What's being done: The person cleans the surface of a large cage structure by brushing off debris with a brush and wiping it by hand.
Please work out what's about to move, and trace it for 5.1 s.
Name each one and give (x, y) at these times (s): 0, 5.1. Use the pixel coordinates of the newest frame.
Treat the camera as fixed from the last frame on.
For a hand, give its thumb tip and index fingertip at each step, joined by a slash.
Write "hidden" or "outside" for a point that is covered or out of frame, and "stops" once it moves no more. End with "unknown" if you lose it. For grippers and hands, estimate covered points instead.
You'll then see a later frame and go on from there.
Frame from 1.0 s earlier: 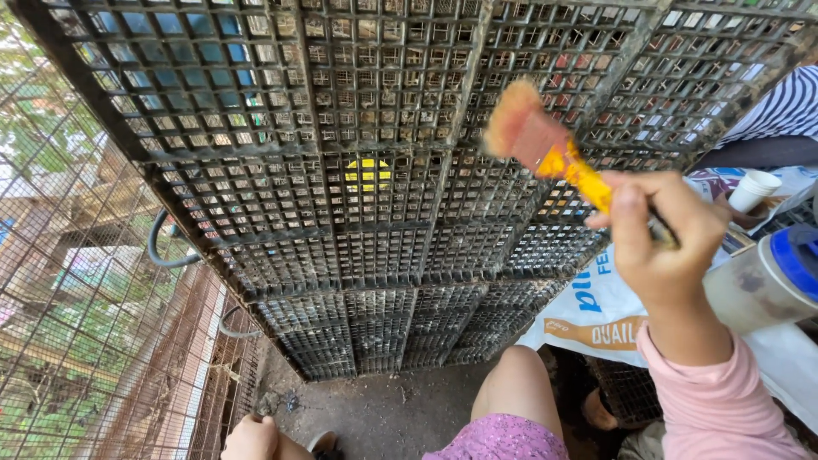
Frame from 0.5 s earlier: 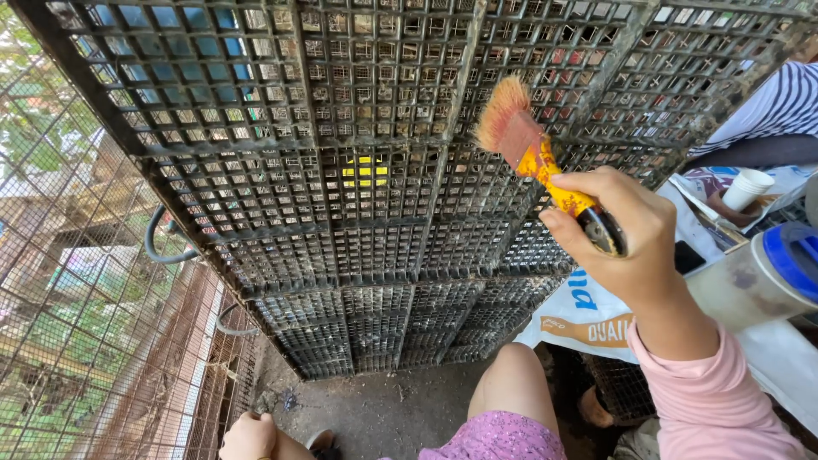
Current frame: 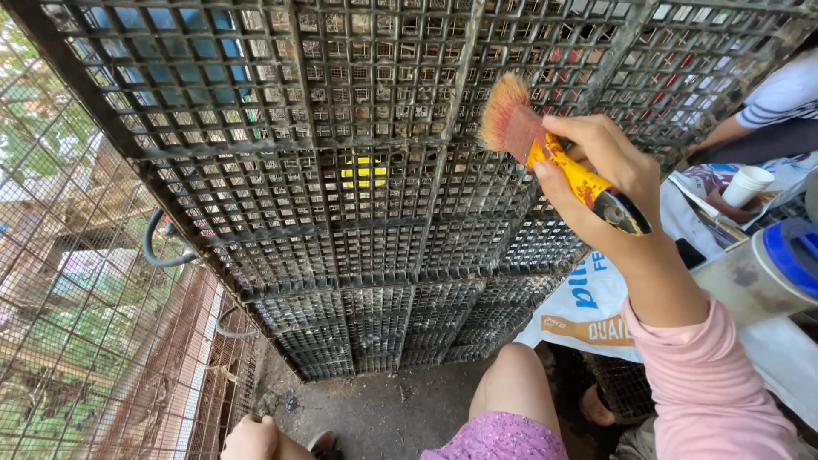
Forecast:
paintbrush with yellow handle: (550, 153) (480, 230)
right hand: (543, 162)/(548, 126) (477, 225)/(477, 228)

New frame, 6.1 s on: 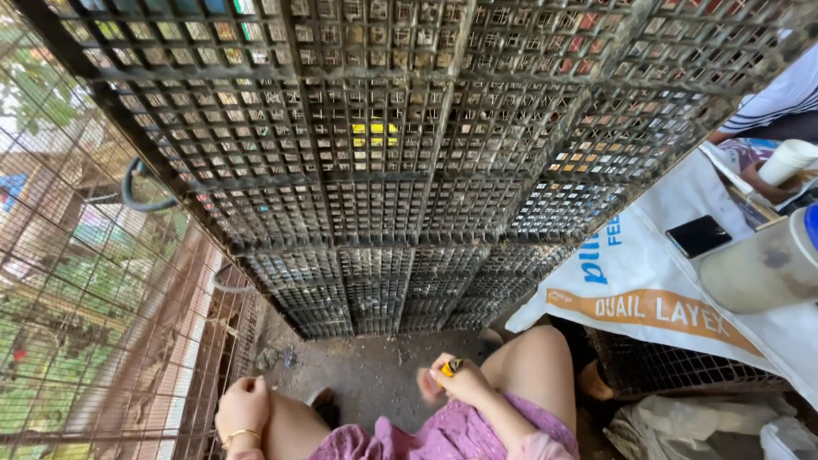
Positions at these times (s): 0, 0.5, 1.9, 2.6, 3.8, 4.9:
paintbrush with yellow handle: (444, 373) (437, 365) (474, 319) (508, 231) (541, 207) (542, 202)
left hand: (257, 381)/(259, 386) (204, 425)/(191, 418) (407, 406)/(394, 403) (417, 402)/(408, 405) stops
right hand: (432, 374)/(435, 378) (425, 368)/(430, 374) (500, 326)/(487, 342) (572, 245)/(550, 238) (576, 246)/(560, 228) (562, 257)/(557, 227)

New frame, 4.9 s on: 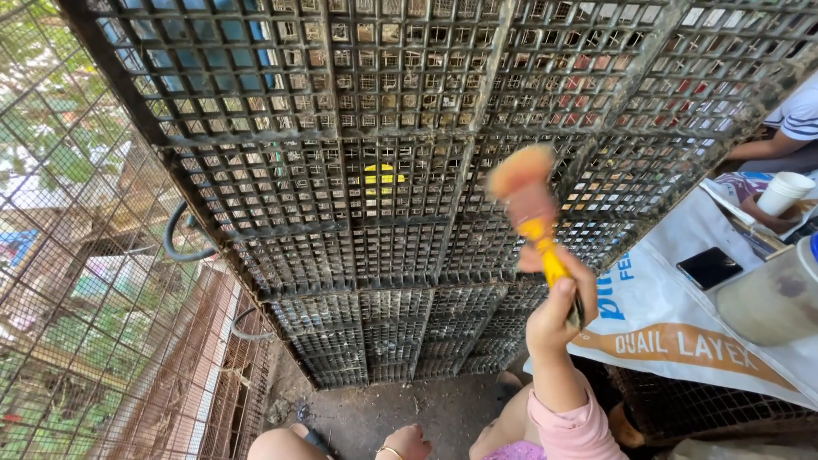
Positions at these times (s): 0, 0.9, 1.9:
paintbrush with yellow handle: (538, 231) (525, 223) (586, 227)
right hand: (561, 280)/(554, 253) (547, 258)/(536, 235) (601, 261)/(585, 260)

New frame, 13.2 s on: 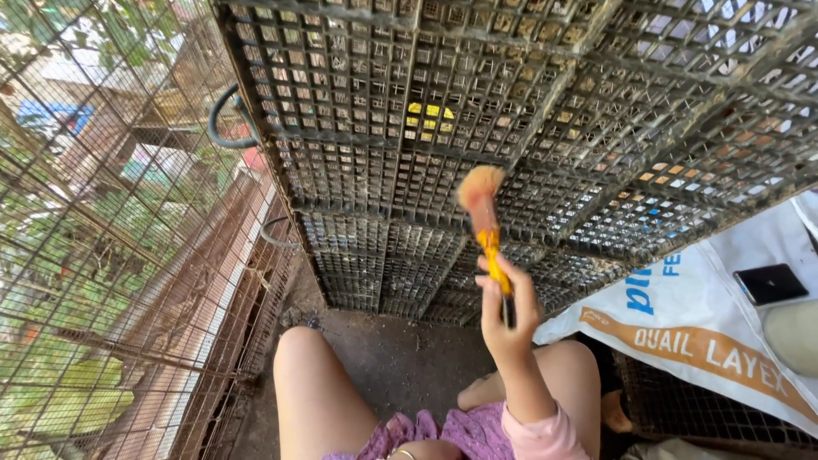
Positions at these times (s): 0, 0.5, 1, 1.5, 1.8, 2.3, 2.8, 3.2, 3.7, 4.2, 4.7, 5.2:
paintbrush with yellow handle: (488, 240) (496, 260) (468, 252) (386, 294) (462, 282) (435, 392) (357, 254) (357, 257) (391, 304) (368, 260) (306, 230) (254, 193)
right hand: (490, 278)/(485, 258) (515, 282)/(506, 270) (475, 281)/(474, 263) (402, 317)/(397, 309) (470, 310)/(467, 296) (441, 396)/(448, 398) (449, 370)/(449, 346) (446, 366)/(440, 369) (443, 367)/(437, 371) (448, 361)/(442, 365) (436, 377)/(436, 380) (435, 383)/(434, 386)

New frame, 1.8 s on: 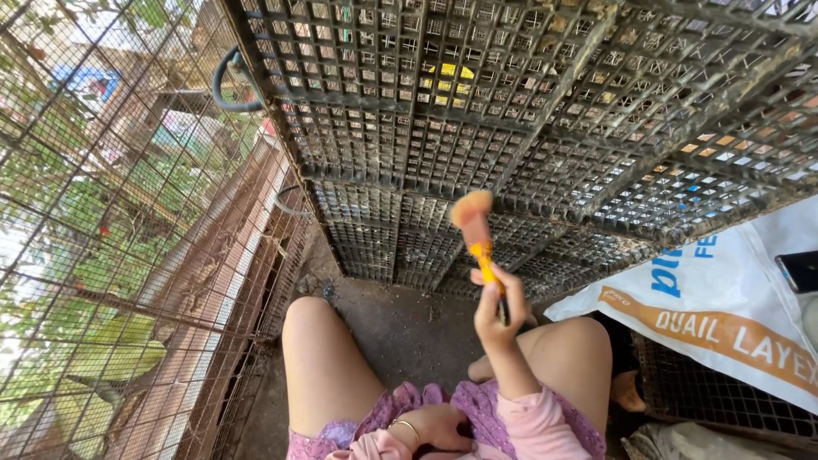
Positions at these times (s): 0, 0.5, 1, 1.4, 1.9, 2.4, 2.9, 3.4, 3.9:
paintbrush with yellow handle: (482, 252) (449, 360) (375, 220) (374, 222) (408, 272) (386, 226) (323, 193) (268, 151) (336, 188)
left hand: (479, 444)/(465, 438) (453, 374)/(455, 362) (384, 239)/(381, 230) (368, 233)/(375, 237) (403, 280)/(408, 273) (394, 243)/(398, 231) (336, 209)/(341, 201) (282, 180)/(291, 167) (338, 230)/(354, 206)
right hand: (489, 281)/(487, 267) (455, 363)/(463, 366) (464, 339)/(465, 316) (461, 335)/(455, 338) (458, 335)/(452, 339) (463, 330)/(458, 334) (451, 345)/(451, 348) (450, 351)/(448, 353) (447, 363)/(445, 361)

